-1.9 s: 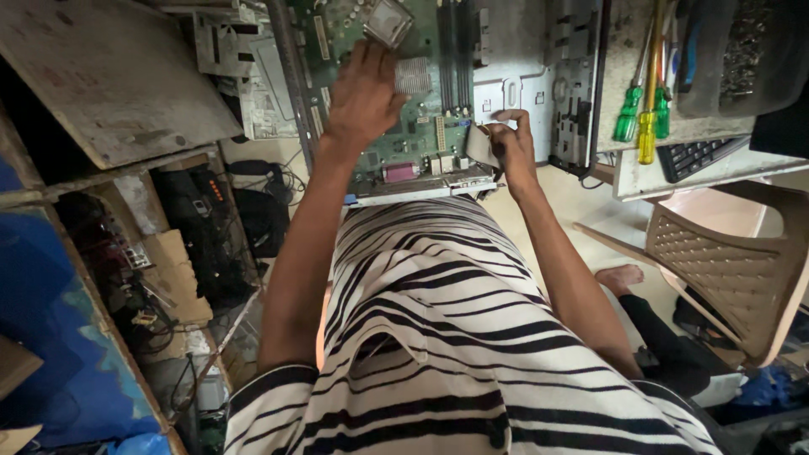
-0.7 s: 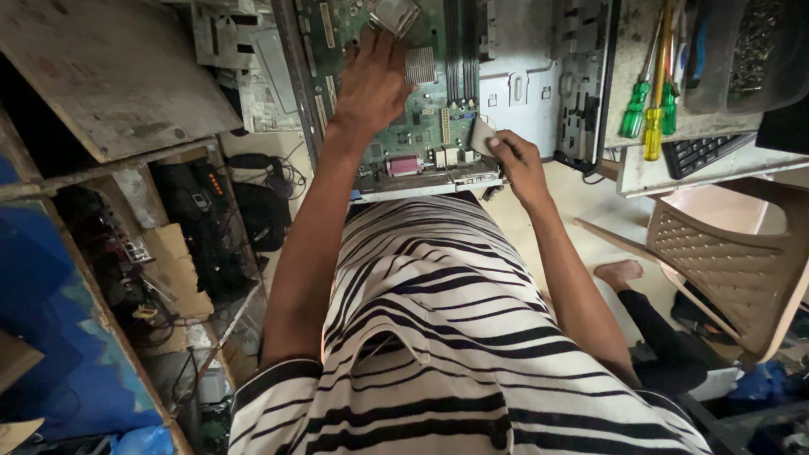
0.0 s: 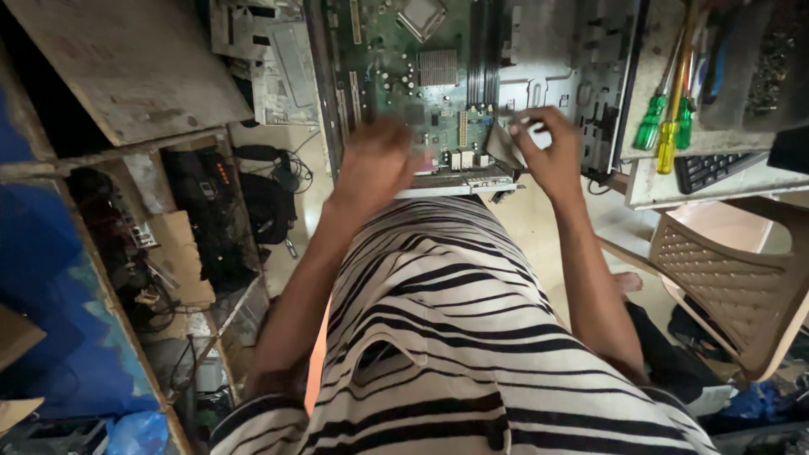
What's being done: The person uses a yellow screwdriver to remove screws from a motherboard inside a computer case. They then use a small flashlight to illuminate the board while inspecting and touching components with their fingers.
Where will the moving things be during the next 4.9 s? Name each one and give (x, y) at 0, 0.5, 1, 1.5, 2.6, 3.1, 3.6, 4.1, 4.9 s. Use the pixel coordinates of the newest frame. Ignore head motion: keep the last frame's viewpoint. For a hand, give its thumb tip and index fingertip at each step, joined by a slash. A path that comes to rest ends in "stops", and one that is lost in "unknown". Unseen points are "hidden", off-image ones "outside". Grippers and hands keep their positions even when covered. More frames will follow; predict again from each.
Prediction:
left hand: (426, 160)/(408, 135) (396, 200)/(406, 159) (404, 200)/(405, 164) (397, 200)/(408, 169) (395, 195)/(402, 181) (390, 204)/(392, 181) (387, 181)/(387, 149) (392, 183)/(406, 155) (380, 165)/(385, 152)
right hand: (509, 130)/(512, 118) (440, 171)/(411, 165) (451, 171)/(428, 156) (463, 203)/(434, 170) (437, 177)/(411, 180) (447, 182)/(408, 181) (444, 178)/(411, 179) (442, 184)/(409, 181) (442, 175)/(408, 171)

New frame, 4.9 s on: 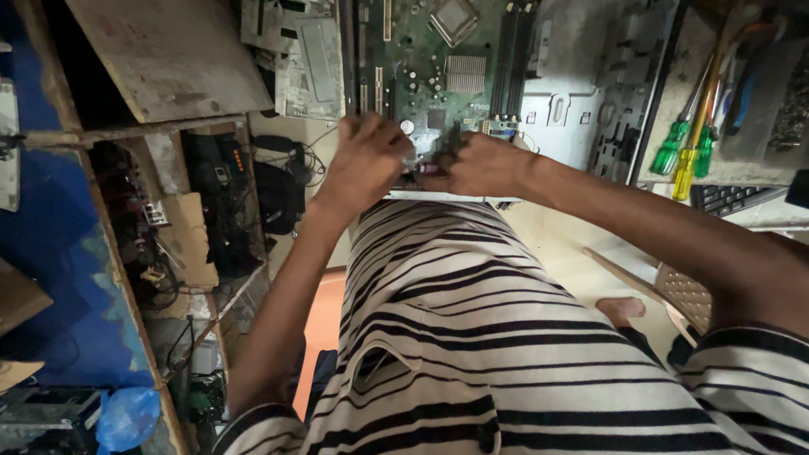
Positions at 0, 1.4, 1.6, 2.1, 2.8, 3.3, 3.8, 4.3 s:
grey ribbon cable: (525, 142) (497, 155) (497, 149) (493, 138) (516, 151) (528, 147) stops
left hand: (396, 166)/(402, 154) (376, 170)/(374, 165) (375, 152)/(371, 147) (390, 133)/(387, 132) (395, 172)/(392, 170) stops
right hand: (456, 181)/(423, 174) (511, 164)/(506, 153) (502, 152)/(494, 150) (489, 147)/(493, 154) (524, 155)/(526, 169) (542, 152)/(544, 167) (550, 153)/(546, 169) (542, 172)/(550, 168)

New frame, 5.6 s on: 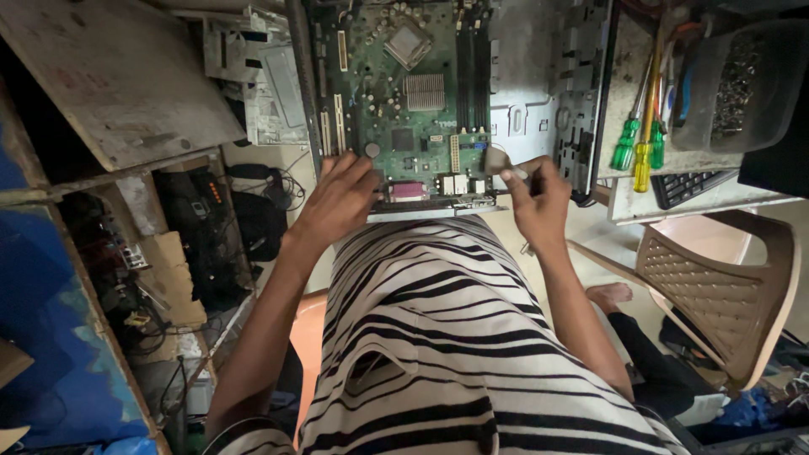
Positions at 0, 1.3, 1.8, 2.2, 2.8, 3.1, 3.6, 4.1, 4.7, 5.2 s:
grey ribbon cable: (498, 161) (495, 159) (493, 160) (492, 160) (494, 157) (495, 156) (504, 154) (516, 155) (517, 148) (526, 140)
left hand: (372, 198)/(374, 184) (447, 220)/(449, 205) (449, 217)/(449, 208) (457, 216)/(463, 198) (466, 227)/(464, 208) (450, 214)/(450, 184) (420, 203)/(422, 181) (433, 206)/(432, 179) (349, 197)/(340, 189) (334, 166)/(358, 157)
right hand: (505, 172)/(520, 180) (501, 166)/(517, 176) (497, 167)/(512, 176) (498, 166)/(512, 175) (499, 162)/(513, 172) (502, 164)/(517, 172) (522, 164)/(533, 171) (533, 157)/(533, 155) (518, 160)/(512, 146) (527, 150)/(523, 134)

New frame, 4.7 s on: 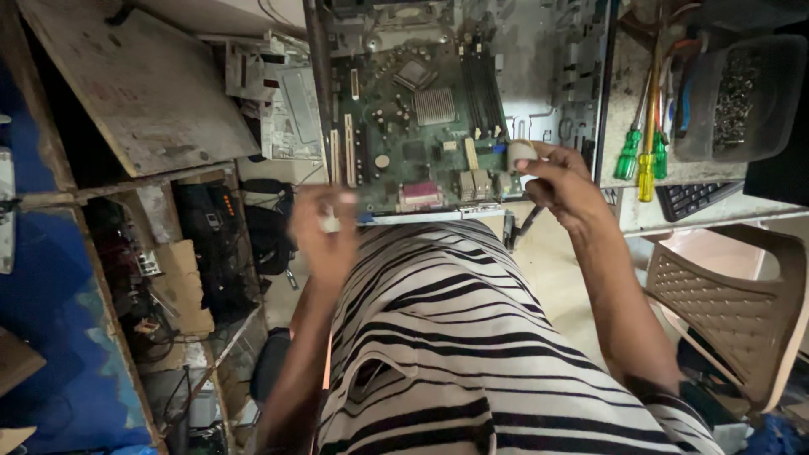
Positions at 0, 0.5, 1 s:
green motherboard: (422, 116) (426, 115) (435, 132)
grey ribbon cable: (521, 155) (529, 147) (543, 180)
left hand: (358, 198)/(349, 192) (344, 171)/(367, 163) (371, 208)/(368, 194)
right hand: (522, 166)/(516, 154) (530, 157)/(526, 143) (542, 196)/(535, 172)

